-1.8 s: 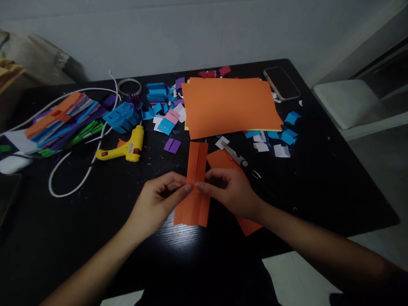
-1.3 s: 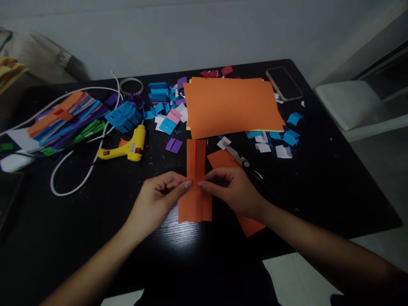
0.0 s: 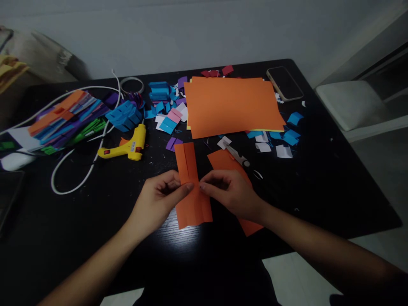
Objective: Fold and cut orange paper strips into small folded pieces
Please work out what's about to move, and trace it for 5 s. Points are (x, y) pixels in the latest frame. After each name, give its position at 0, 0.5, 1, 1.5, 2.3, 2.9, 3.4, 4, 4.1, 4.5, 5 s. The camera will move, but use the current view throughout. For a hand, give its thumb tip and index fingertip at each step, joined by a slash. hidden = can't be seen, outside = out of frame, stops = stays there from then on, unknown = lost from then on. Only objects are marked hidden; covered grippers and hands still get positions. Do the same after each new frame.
creased orange paper strip: (191, 184) (184, 182) (192, 181) (201, 179) (200, 184) (200, 184) (191, 188) (182, 181) (186, 182) (190, 184) (195, 182)
left hand: (196, 185)/(192, 191) (192, 181)/(192, 184) (193, 183)/(190, 191) (195, 185)/(193, 191) (194, 188)/(193, 196) (194, 185)/(191, 196) (193, 186)/(186, 196) (185, 177)/(178, 189) (188, 178)/(181, 190) (196, 187)/(194, 186) (196, 185)/(192, 181)
right hand: (196, 187)/(197, 190) (199, 185)/(200, 190) (196, 186)/(200, 188) (198, 180)/(204, 186) (194, 191)/(194, 188) (195, 189)/(194, 186) (195, 189)/(198, 191) (197, 187)/(202, 187) (197, 186)/(201, 185) (196, 187)/(200, 187) (198, 190)/(199, 180)

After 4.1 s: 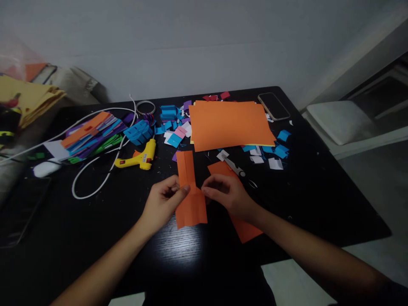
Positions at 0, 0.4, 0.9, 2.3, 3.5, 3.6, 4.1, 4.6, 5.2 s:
creased orange paper strip: (189, 189) (194, 190) (197, 189) (185, 193) (186, 194) (187, 194) (181, 194) (171, 186) (194, 191)
left hand: (192, 185)/(186, 196) (199, 192)/(197, 192) (199, 191)/(195, 188) (195, 190)/(193, 185) (189, 185)/(193, 187) (189, 185)/(194, 188) (195, 188)/(193, 187) (182, 177)/(182, 184) (201, 193)/(200, 189)
right hand: (199, 192)/(203, 192) (198, 193)/(201, 193) (200, 195)/(201, 187) (198, 201)/(197, 191) (206, 180)/(200, 193) (205, 182)/(200, 195) (198, 193)/(198, 192) (200, 188)/(200, 192) (197, 196)/(197, 187)

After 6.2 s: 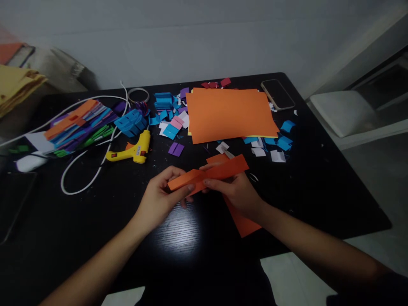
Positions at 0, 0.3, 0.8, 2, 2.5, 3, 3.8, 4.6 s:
creased orange paper strip: (207, 176) (203, 179) (197, 191) (205, 199) (201, 198) (200, 201) (198, 196) (202, 207)
left hand: (198, 185)/(189, 181) (189, 183)/(183, 177) (190, 185)/(184, 182) (178, 176)/(189, 179) (194, 184)/(190, 186) (187, 180)/(183, 183) (196, 186)/(192, 188) (191, 186)/(195, 187)
right hand: (203, 180)/(201, 169) (230, 154)/(208, 162) (198, 193)/(198, 187) (197, 190)/(202, 186) (194, 196)/(198, 186) (193, 196)/(196, 197) (195, 191)/(197, 185) (199, 187)/(200, 184)

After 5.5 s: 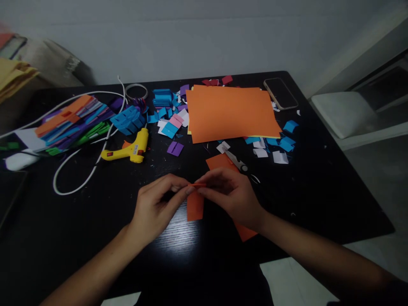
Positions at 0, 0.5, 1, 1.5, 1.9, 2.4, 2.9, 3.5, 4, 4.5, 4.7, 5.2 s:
creased orange paper strip: (195, 201) (193, 202) (193, 201) (192, 199) (192, 199) (190, 196) (192, 197) (193, 196) (189, 194) (191, 199) (190, 204) (194, 204)
right hand: (198, 193)/(200, 182) (197, 190)/(195, 186) (198, 189)/(197, 184) (199, 186)/(198, 184) (198, 185)/(198, 182) (198, 185)/(199, 183) (199, 183)/(199, 182) (201, 181)/(201, 180) (198, 184)/(200, 180) (198, 189)/(196, 185) stops

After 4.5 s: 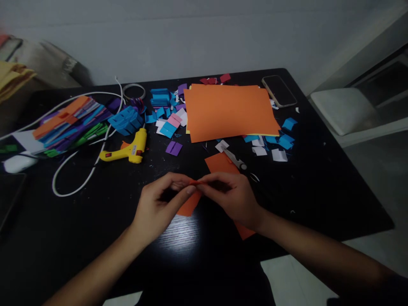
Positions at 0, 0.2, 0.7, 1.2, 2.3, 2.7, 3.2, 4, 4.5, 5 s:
creased orange paper strip: (190, 199) (189, 203) (193, 203) (194, 204) (193, 201) (194, 201) (193, 201) (192, 198) (199, 191) (195, 197)
left hand: (193, 186)/(193, 185) (191, 185)/(193, 187) (191, 186)/(193, 186) (191, 185)/(194, 186) (189, 183)/(191, 184) (190, 183)/(191, 184) (190, 182)/(192, 185) (190, 177)/(191, 182) (188, 182)/(188, 176) (190, 183)/(191, 181)
right hand: (197, 189)/(195, 184) (195, 191)/(192, 187) (194, 189)/(194, 185) (194, 189)/(194, 186) (197, 184)/(195, 184) (197, 185)/(195, 184) (198, 183)/(196, 184) (197, 188)/(193, 179) (198, 178)/(198, 178) (203, 173)/(199, 173)

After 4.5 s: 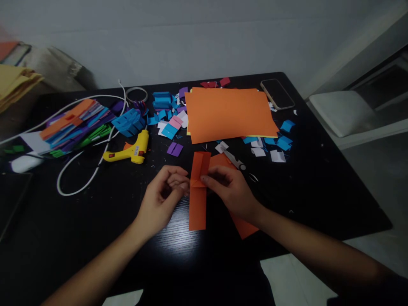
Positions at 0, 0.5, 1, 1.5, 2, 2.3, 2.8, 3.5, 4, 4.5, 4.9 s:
creased orange paper strip: (199, 190) (195, 196) (195, 195) (194, 175) (180, 180) (189, 186) (188, 182) (191, 191) (196, 201) (193, 205) (191, 205)
left hand: (189, 181)/(189, 175) (190, 183)/(191, 181) (187, 179)/(188, 178) (189, 180)/(191, 180) (184, 179)/(172, 160) (188, 187)/(186, 168) (186, 185)/(188, 174) (181, 201)/(193, 177) (190, 190)/(196, 183) (191, 186)/(194, 186) (189, 186)/(192, 185)
right hand: (199, 178)/(198, 178) (203, 173)/(199, 174) (196, 193)/(200, 171) (197, 184)/(200, 181) (201, 181)/(199, 178) (204, 174)/(201, 171) (201, 182)/(201, 166) (203, 178)/(201, 166) (202, 181)/(199, 171) (202, 179)/(197, 178) (197, 191)/(193, 176)

